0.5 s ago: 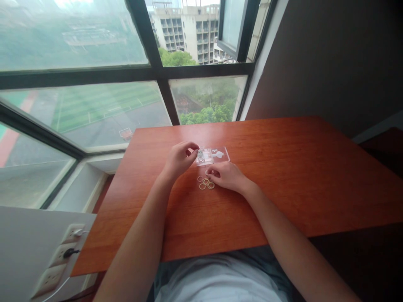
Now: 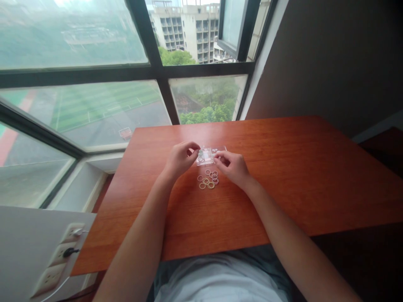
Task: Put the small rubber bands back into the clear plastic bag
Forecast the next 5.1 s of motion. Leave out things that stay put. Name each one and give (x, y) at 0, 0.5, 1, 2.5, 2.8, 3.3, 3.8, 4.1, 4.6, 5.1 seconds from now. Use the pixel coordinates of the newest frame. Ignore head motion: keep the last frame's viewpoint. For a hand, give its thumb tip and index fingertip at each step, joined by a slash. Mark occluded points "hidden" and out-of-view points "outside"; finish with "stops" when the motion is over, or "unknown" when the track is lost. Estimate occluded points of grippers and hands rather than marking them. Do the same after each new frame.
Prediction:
pink rubber band: (208, 172) (208, 172) (208, 172) (206, 172) (207, 172) (209, 173) (209, 172) (209, 172) (211, 168) (213, 157)
left hand: (197, 152)/(200, 151) (208, 158)/(210, 157) (210, 161)/(212, 162) (194, 154)/(196, 154) (196, 156)/(198, 155) (196, 156)/(199, 156) (196, 156)/(199, 156) (197, 156)/(199, 156) (197, 156)/(199, 156) (203, 157)/(204, 157)
right hand: (215, 161)/(213, 160) (216, 158)/(215, 158) (216, 159)/(214, 159) (210, 176)/(207, 175) (213, 174)/(209, 174) (212, 174)/(211, 175) (212, 173)/(211, 173) (213, 174)/(211, 173) (213, 171)/(211, 171) (216, 162)/(215, 160)

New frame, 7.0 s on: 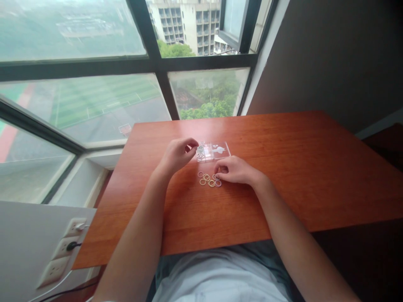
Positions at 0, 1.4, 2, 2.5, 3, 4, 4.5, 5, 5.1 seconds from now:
pink rubber band: (215, 174) (216, 154) (210, 153) hidden hidden hidden hidden hidden hidden
pink rubber band: (219, 174) (219, 174) (219, 174) (219, 174) (219, 174) (214, 171) (214, 169) (212, 168) (211, 164)
pink rubber band: (215, 177) (215, 177) (215, 177) (215, 177) (215, 177) (214, 173) (214, 172) (212, 171) (212, 168)
left hand: (196, 149)/(198, 148) (214, 157)/(217, 158) (209, 156)/(209, 158) (195, 149)/(196, 150) (196, 149)/(197, 150) (198, 149)/(199, 150) (199, 150)/(200, 151) stops
right hand: (220, 175)/(216, 176) (216, 156)/(218, 156) (216, 156)/(217, 156) (217, 156)/(217, 155) (218, 161)/(216, 162) (216, 169)/(216, 170) (216, 168)/(214, 169) (214, 169)/(214, 170) (213, 167)/(212, 167)

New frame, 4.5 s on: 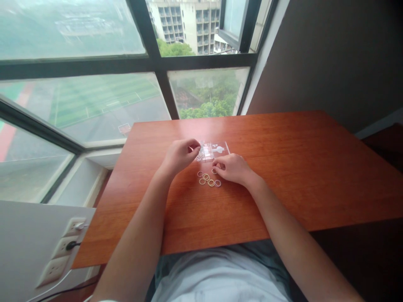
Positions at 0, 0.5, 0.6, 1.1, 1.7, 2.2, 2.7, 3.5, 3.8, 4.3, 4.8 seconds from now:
pink rubber band: (213, 169) (211, 167) (211, 164) (212, 159) (213, 155) (213, 162) (212, 155) hidden hidden hidden hidden
left hand: (199, 150)/(200, 150) (200, 150)/(201, 152) (200, 151)/(202, 152) (208, 153)/(208, 155) (211, 158)/(212, 161) (208, 155)/(208, 157) (215, 156)/(213, 160) (199, 151)/(200, 152) stops
right hand: (216, 168)/(214, 168) (214, 169)/(214, 170) (213, 167)/(212, 167) (213, 163)/(213, 163) (216, 157)/(215, 157) (217, 165)/(216, 166) (216, 160)/(213, 158) (218, 160)/(212, 157) (216, 162)/(212, 159) (209, 177)/(207, 177) (212, 175)/(209, 173)

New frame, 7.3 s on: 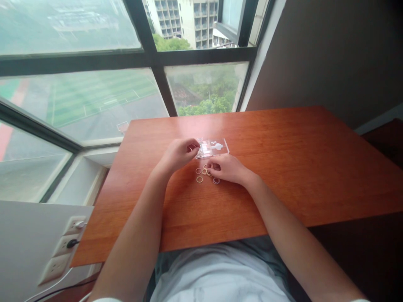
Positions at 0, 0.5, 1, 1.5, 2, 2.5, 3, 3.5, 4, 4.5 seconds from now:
yellow rubber band: (208, 170) (211, 154) (204, 149) hidden hidden hidden hidden hidden hidden hidden
yellow rubber band: (205, 171) (205, 171) (205, 171) (205, 171) (207, 167) (208, 162) (210, 153) stops
left hand: (198, 150)/(199, 151) (210, 153)/(210, 155) (204, 150)/(205, 151) (202, 149)/(203, 149) (199, 148)/(201, 147) (201, 150)/(203, 149) (208, 154)/(210, 155) stops
right hand: (210, 170)/(208, 171) (215, 155)/(215, 154) (216, 154)/(215, 153) (215, 157)/(212, 156) (211, 168)/(210, 170) (210, 165)/(209, 165) (214, 157)/(211, 156) (214, 155)/(212, 153) stops

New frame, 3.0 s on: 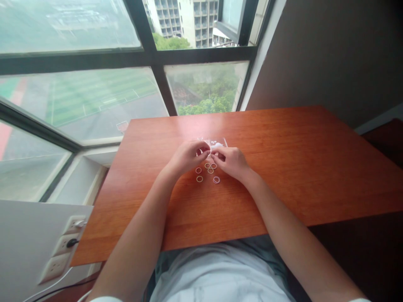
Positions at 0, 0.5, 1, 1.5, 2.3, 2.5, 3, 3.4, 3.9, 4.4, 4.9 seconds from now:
yellow rubber band: (210, 153) (211, 152) (212, 151) (211, 152) (209, 148) (204, 147) hidden hidden hidden hidden hidden
yellow rubber band: (208, 165) (208, 165) (208, 165) (208, 165) (208, 165) (208, 165) (208, 165) (208, 166) (209, 166) (210, 166) (211, 158)
left hand: (208, 153)/(210, 154) (210, 154)/(211, 155) (210, 155)/(212, 157) (208, 153)/(210, 156) (207, 151)/(209, 152) (203, 147)/(204, 148) (198, 146)/(201, 145) (198, 146)/(200, 145) (199, 147)/(201, 146) stops
right hand: (213, 157)/(211, 155) (214, 154)/(212, 152) (214, 154)/(212, 152) (215, 153)/(213, 152) (215, 152)/(214, 151) (216, 152)/(214, 151) (212, 159)/(210, 157) (212, 168)/(209, 167) (212, 169)/(212, 169) (212, 169)/(212, 169) (213, 160)/(213, 159)

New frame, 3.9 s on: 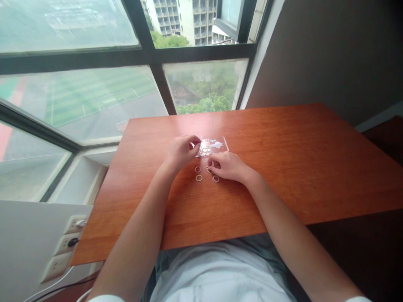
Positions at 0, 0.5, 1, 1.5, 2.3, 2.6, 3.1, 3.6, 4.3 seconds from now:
yellow rubber band: (208, 165) (209, 165) (210, 156) (209, 152) (214, 150) (208, 145) hidden hidden hidden
left hand: (198, 146)/(201, 145) (198, 146)/(201, 145) (199, 148)/(202, 147) (205, 151)/(207, 151) (211, 152)/(215, 153) (206, 149)/(209, 149) (199, 144)/(201, 144) stops
right hand: (212, 168)/(211, 168) (212, 168)/(211, 168) (213, 158)/(213, 158) (212, 156)/(213, 156) (215, 152)/(216, 151) (217, 152)/(215, 150) (214, 158)/(211, 158) (213, 168)/(214, 171) (213, 168)/(214, 171)

